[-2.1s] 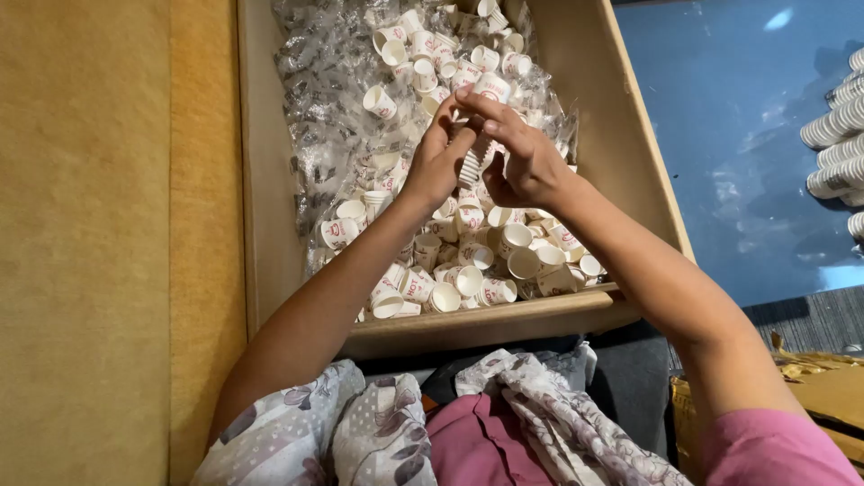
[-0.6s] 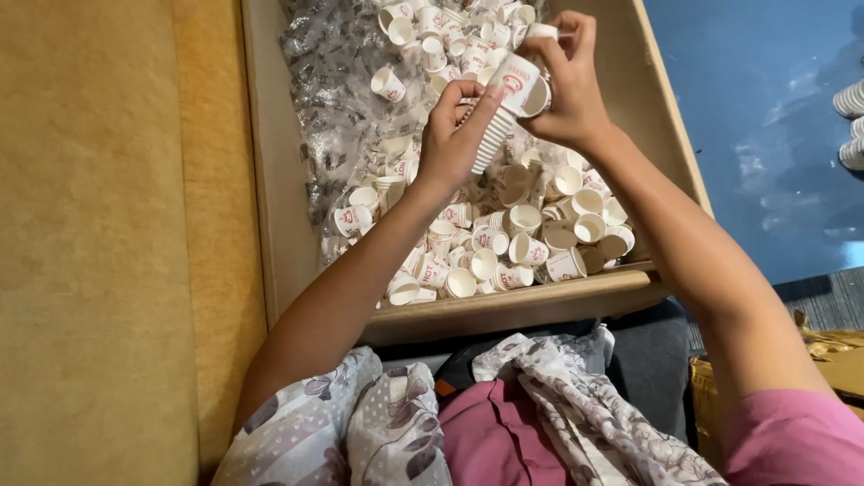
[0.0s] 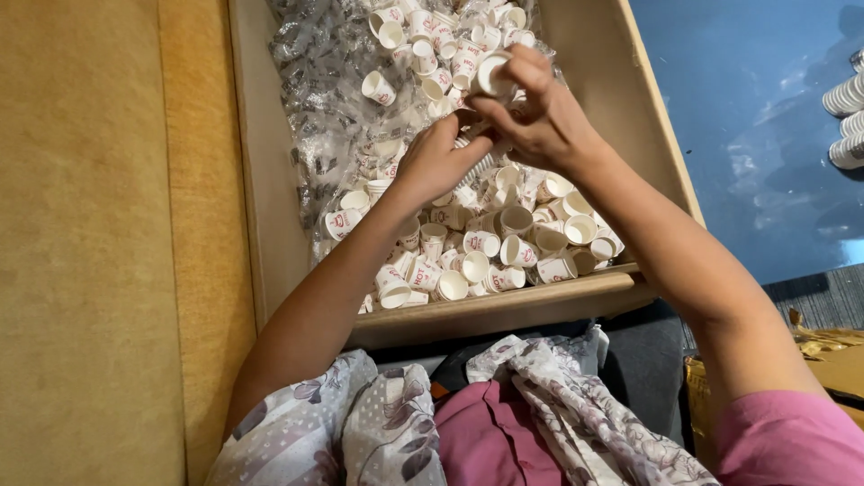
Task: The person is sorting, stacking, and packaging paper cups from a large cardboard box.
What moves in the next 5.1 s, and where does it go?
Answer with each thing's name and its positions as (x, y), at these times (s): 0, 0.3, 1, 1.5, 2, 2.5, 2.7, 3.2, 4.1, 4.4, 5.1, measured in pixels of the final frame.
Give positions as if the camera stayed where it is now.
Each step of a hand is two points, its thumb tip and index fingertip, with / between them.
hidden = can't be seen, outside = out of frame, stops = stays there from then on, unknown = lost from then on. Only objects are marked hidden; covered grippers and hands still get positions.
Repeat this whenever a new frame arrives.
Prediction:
tall stack of white paper cups: (479, 146) (483, 128) (474, 103) (462, 103) (470, 100) (467, 102) (472, 106) (475, 137) (482, 115) (490, 115) (490, 107)
few white paper cups: (497, 74) (534, 30) hidden hidden hidden hidden hidden hidden hidden hidden hidden
few nested white paper cups: hidden hidden hidden hidden hidden (500, 121) (518, 88) (509, 74) (544, 57) (558, 50) hidden
left hand: (491, 141)/(472, 140) (489, 113)/(481, 101) (468, 86)/(467, 77) (453, 89)/(450, 72) (462, 88)/(460, 72) (457, 88)/(454, 74) (466, 94)/(464, 80) (481, 109)/(471, 80) (481, 115)/(480, 77) (487, 121)/(486, 82) (479, 114)/(476, 63)
right hand: (482, 121)/(484, 78) (504, 92)/(516, 35) (493, 121)/(514, 41) (434, 227)/(421, 205) (467, 228)/(459, 205) (485, 150)/(493, 131) (506, 115)/(528, 79) (494, 96)/(489, 82) (522, 64)/(527, 43) (600, 17)/(546, 29) (520, 70)/(502, 63)

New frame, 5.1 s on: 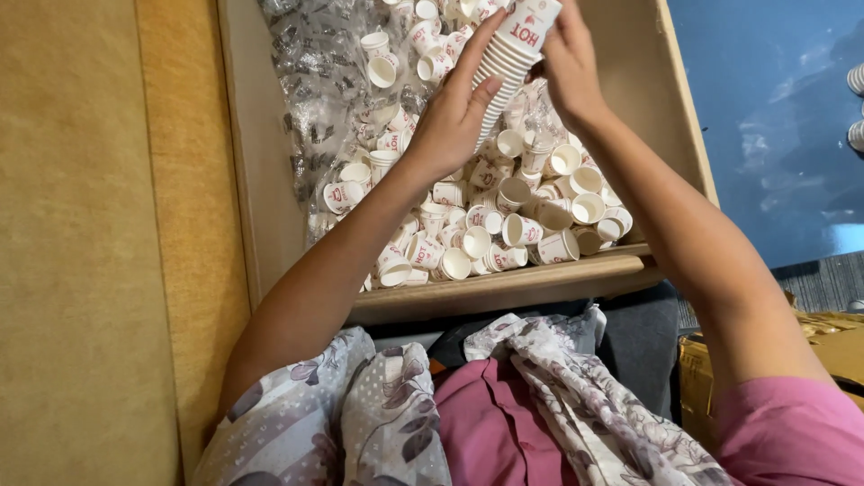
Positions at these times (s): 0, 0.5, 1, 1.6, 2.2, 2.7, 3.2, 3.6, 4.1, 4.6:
tall stack of white paper cups: (510, 65) (509, 64) (508, 65) (502, 81) (501, 58) (503, 66) (497, 46) (497, 55) (520, 70) (501, 53)
left hand: (498, 73)/(497, 14) (499, 74)/(495, 19) (497, 75)/(497, 20) (491, 93)/(486, 33) (492, 70)/(481, 13) (492, 86)/(488, 30) (484, 65)/(470, 7) (492, 73)/(481, 15) (505, 96)/(507, 41) (484, 71)/(475, 49)
right hand: (545, 24)/(524, 17) (509, 151)/(504, 145) (515, 82)/(517, 50) (540, 46)/(524, 22) (532, 204)/(520, 184) outside (503, 179)/(486, 165) (506, 122)/(500, 93) outside/(587, 2) (579, 14)/outside

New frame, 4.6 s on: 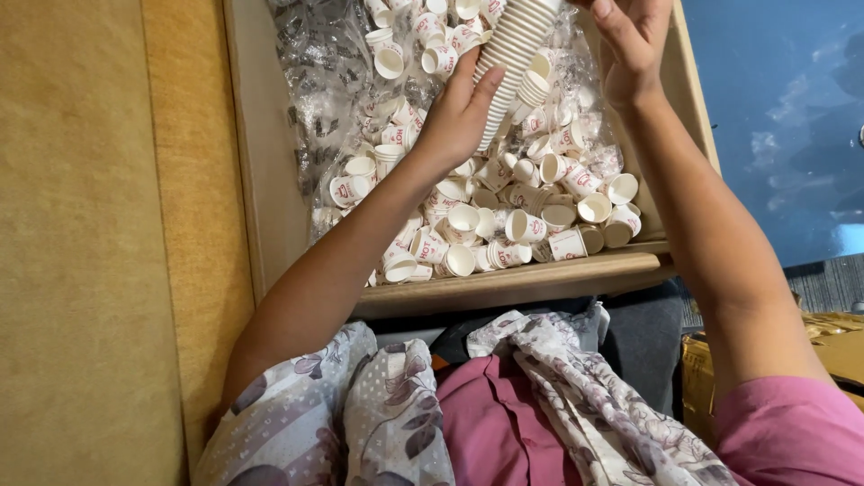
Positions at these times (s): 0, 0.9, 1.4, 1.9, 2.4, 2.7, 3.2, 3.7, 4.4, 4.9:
tall stack of white paper cups: (516, 51) (785, 29) (776, 131) (760, 127) (759, 147) stops
clear plastic sleeve: hidden hidden hidden hidden (708, 20) (815, 150) (794, 143) (798, 177) (598, 18) outside
left hand: (497, 69)/(488, 46) (483, 66)/(476, 57) (521, 149)/(516, 139) (599, 113)/(586, 112) (650, 119)/(678, 125) (650, 171)/(694, 176) (677, 118)/(696, 70) (673, 119)/(691, 110) (563, 40)/(560, 17) (455, 20)/outside
right hand: (596, 13)/outside (695, 92)/(752, 28) (699, 160)/(764, 139) (692, 159)/(758, 146) (787, 178)/outside outside outside outside (852, 120)/outside (551, 105)/(559, 72)

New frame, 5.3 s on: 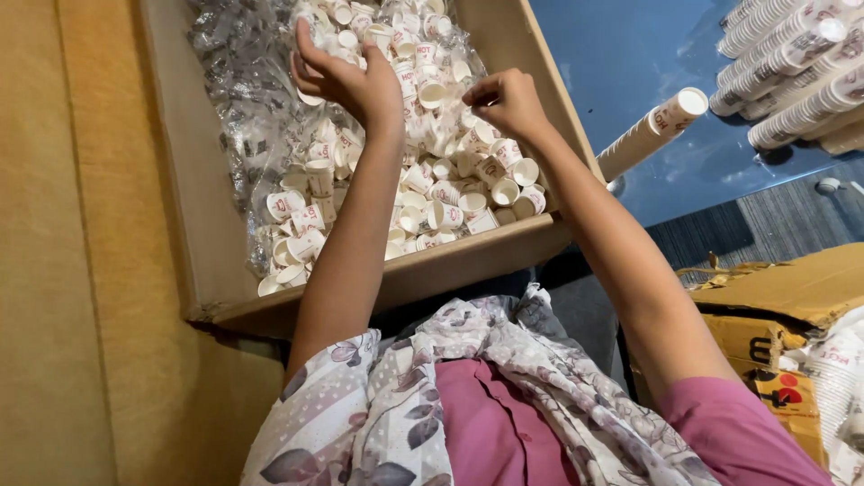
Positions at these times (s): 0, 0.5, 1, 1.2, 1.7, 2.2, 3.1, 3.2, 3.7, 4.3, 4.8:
tall stack of white paper cups: (649, 135) (649, 135) (649, 135) (649, 135) (649, 135) (649, 135) (649, 135) (649, 135) (687, 177) (674, 257) (685, 331)
clear printed plastic sleeve: (456, 119) (484, 95) (555, 117) (583, 142) (653, 192) (778, 146) (738, 119) (738, 127) (694, 173) (678, 263) (688, 331)
left hand: (361, 46)/(293, 22) (469, 82)/(461, 51) (523, 84)/(536, 83) (559, 95)/(582, 91) (601, 103)/(654, 95) (708, 88)/(695, 99) (651, 134)/(639, 126) (658, 152)/(646, 144) (641, 184)/(633, 181) (650, 212)/(656, 209) (685, 198)/(690, 194)
right hand: (472, 107)/(465, 97) (507, 93)/(503, 73) (572, 125)/(571, 83) (600, 145)/(607, 98) (722, 97)/(726, 91) (777, 95)/(758, 101) (678, 162)/(676, 162) (689, 165)/(684, 166) (682, 206)/(680, 210) (681, 220)/(665, 217) (724, 232)/(706, 234)

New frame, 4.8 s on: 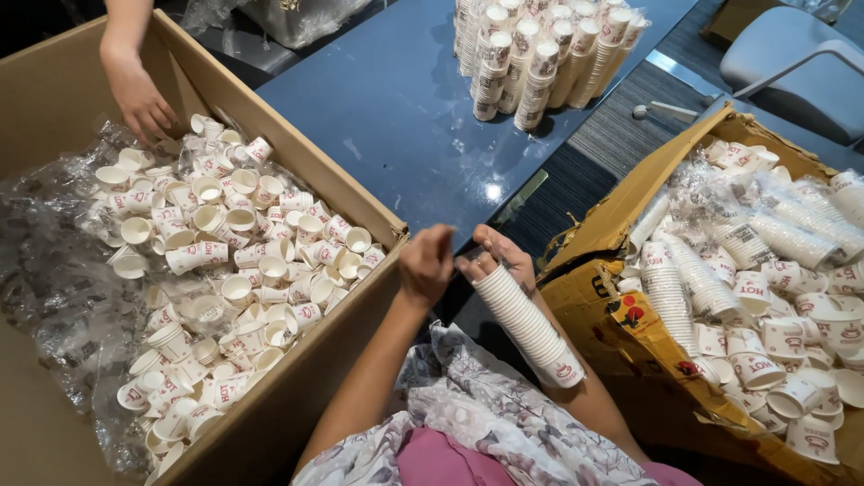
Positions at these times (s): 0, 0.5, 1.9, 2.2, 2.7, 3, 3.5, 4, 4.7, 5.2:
tall stack of white paper cups: (527, 324) (486, 324) (466, 356) (460, 352) (459, 376) (450, 369) (463, 373) (445, 331) (528, 204) (558, 117)
clear printed plastic sleeve: (527, 324) (487, 327) (466, 357) (461, 353) (459, 376) (450, 369) (463, 373) (448, 334) (533, 205) (558, 117)
left hand: (449, 231)/(446, 228) (472, 249)/(467, 237) (449, 267)/(461, 292) (424, 268)/(445, 284) (435, 285)/(425, 281) (440, 278)/(423, 270) (478, 294)/(465, 303) (391, 248)/(413, 274) (394, 239)/(436, 232) (300, 273)/(338, 272)
right hand: (501, 234)/(490, 243) (514, 220)/(495, 227) (464, 250)/(468, 253) (446, 258)/(453, 258) (443, 262)/(449, 261) (456, 256)/(449, 256) (464, 252)/(458, 252) (454, 256)/(453, 236) (480, 195)/(520, 174) (529, 153)/(560, 143)

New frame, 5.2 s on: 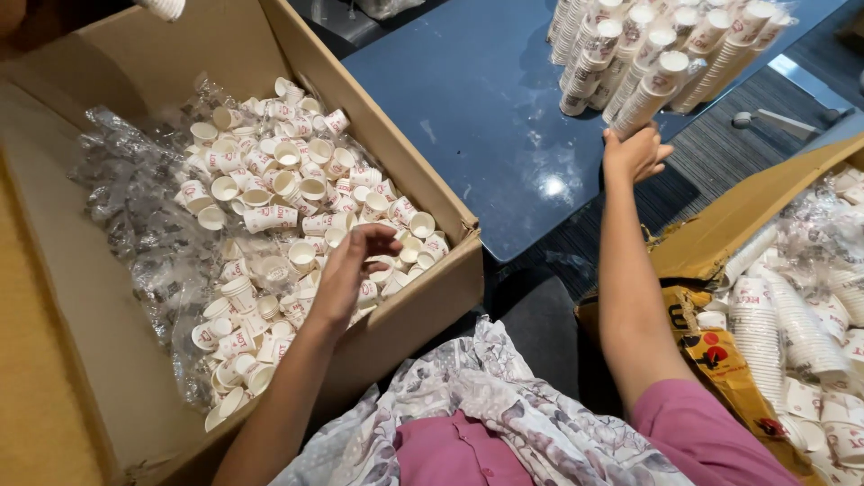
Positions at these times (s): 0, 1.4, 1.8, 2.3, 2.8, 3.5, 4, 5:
tall stack of white paper cups: (648, 94) (476, 110) (476, 110) (476, 110) (476, 110) (476, 110) (476, 110) hidden
clear printed plastic sleeve: (648, 94) (476, 110) (476, 110) (476, 110) (476, 110) (476, 110) (476, 110) hidden
short stack of white paper cups: hidden hidden hidden (243, 225) (185, 222) (205, 224) (257, 210) (263, 205)
handful of white paper cups: hidden hidden hidden hidden hidden hidden (349, 225) (303, 162)
left hand: (354, 231)/(390, 235) (308, 246)/(301, 250) (345, 277)/(336, 277) (238, 217)/(250, 223) (154, 215)/(172, 208) (179, 215)/(193, 209) (227, 199)/(252, 193) (249, 198)/(259, 189)
right hand: (605, 133)/(642, 125) (328, 210)/(324, 209) (364, 247)/(342, 231) (240, 199)/(230, 157) (217, 126)/(231, 130) (309, 249)/(309, 253) (366, 236)/(357, 242) (308, 192)/(299, 165)

